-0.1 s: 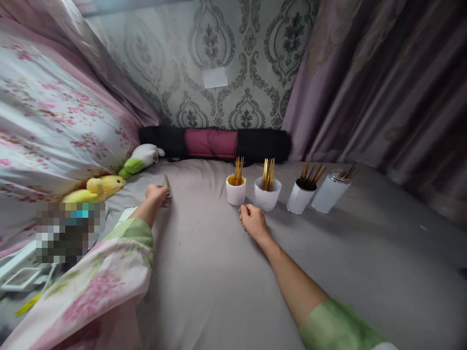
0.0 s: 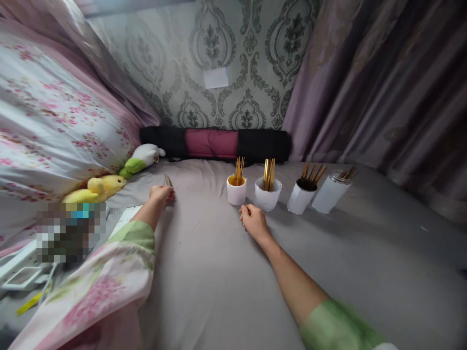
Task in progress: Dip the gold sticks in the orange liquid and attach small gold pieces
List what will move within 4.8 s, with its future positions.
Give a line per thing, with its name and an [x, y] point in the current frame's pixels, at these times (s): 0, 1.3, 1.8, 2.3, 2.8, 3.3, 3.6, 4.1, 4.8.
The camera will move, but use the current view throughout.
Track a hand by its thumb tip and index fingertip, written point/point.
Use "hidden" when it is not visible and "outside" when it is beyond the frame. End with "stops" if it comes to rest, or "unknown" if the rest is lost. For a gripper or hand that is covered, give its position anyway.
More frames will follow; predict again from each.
flat gold stick: [169, 183] [194, 193] [204, 199] [209, 197] [218, 188] [231, 195] [238, 195] [239, 207] [240, 210]
left hand: [175, 190]/[173, 189] [203, 200]/[203, 196] [216, 208]/[216, 203] [221, 216]/[222, 210] [220, 219]/[225, 212] [221, 223]/[228, 216] [222, 225]/[229, 217] [221, 228]/[229, 220] [224, 226]/[229, 224]

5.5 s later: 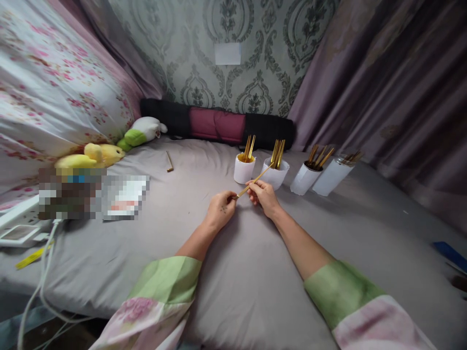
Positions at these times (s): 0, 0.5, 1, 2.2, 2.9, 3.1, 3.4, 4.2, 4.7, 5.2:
flat gold stick: [253, 182] [252, 184] [255, 181] [256, 178] [270, 155] [273, 148] [271, 140] [255, 140] [248, 144] [247, 148]
right hand: [249, 183]/[247, 185] [251, 183]/[248, 184] [253, 182]/[249, 184] [275, 151]/[272, 158] [292, 123]/[288, 132] [296, 116]/[292, 125] [295, 106]/[291, 117] [263, 114]/[261, 122] [250, 122]/[249, 129] [246, 132]/[244, 138]

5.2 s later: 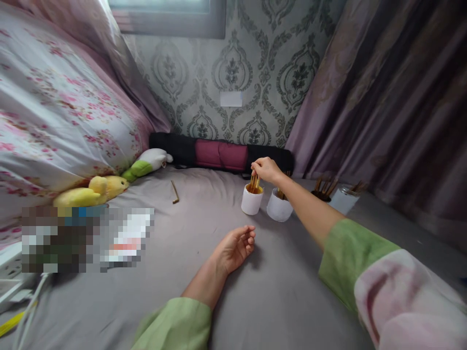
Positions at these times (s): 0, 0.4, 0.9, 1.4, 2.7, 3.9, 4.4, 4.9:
left hand: [250, 228]/[253, 228] [250, 227]/[253, 228] [250, 228]/[254, 228] [251, 227]/[254, 228] [245, 223]/[249, 225] [237, 215]/[237, 215] [216, 207]/[215, 208] unknown
right hand: [254, 165]/[251, 171] [253, 166]/[251, 169] [255, 166]/[252, 167] [266, 160]/[261, 164] [259, 212]/[255, 221] stops

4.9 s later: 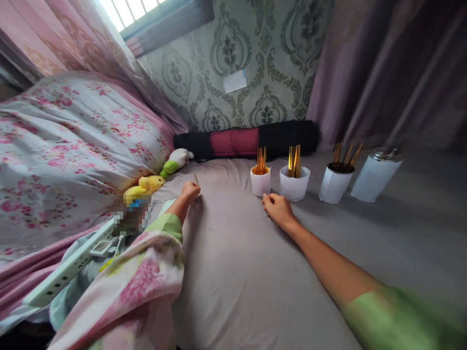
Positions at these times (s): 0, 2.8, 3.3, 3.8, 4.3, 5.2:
flat gold stick: hidden hidden hidden [199, 179] [208, 182] [225, 191]

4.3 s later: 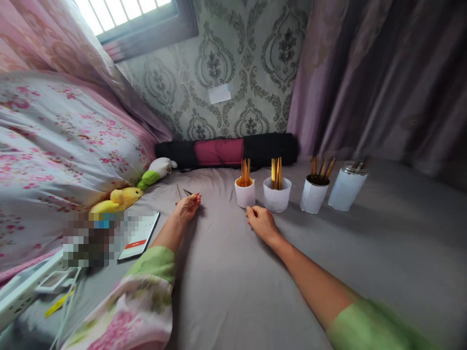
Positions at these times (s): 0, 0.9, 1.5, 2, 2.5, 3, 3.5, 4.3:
flat gold stick: [190, 194] [208, 205] [213, 202] [216, 196] [225, 191] [233, 198] [241, 203] [249, 206]
left hand: [197, 197]/[198, 193] [222, 209]/[222, 204] [229, 217]/[231, 212] [230, 220]/[235, 215] [231, 224]/[237, 218] [230, 224]/[236, 222] [226, 228]/[233, 220] [228, 229]/[232, 226]
right hand: [248, 208]/[246, 217] [247, 208]/[246, 217] [247, 208]/[246, 217] [247, 208]/[245, 216] [247, 207]/[245, 215] [245, 207]/[243, 215] [243, 211]/[239, 212] [240, 211]/[238, 211]

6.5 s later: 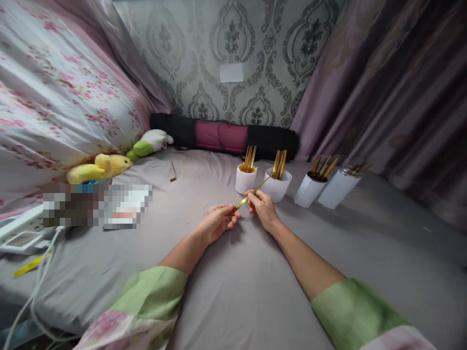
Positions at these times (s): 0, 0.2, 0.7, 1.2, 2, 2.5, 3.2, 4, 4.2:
flat gold stick: [252, 193] [252, 192] [254, 192] [258, 191] [255, 190] [261, 174] [270, 149] [263, 151] [261, 152]
right hand: [249, 193]/[246, 195] [248, 194]/[246, 196] [259, 184]/[254, 188] [277, 169]/[269, 174] [276, 162]/[272, 169] [285, 144]/[280, 150] [290, 120]/[285, 129] [273, 128]/[271, 135] [270, 132]/[267, 138]

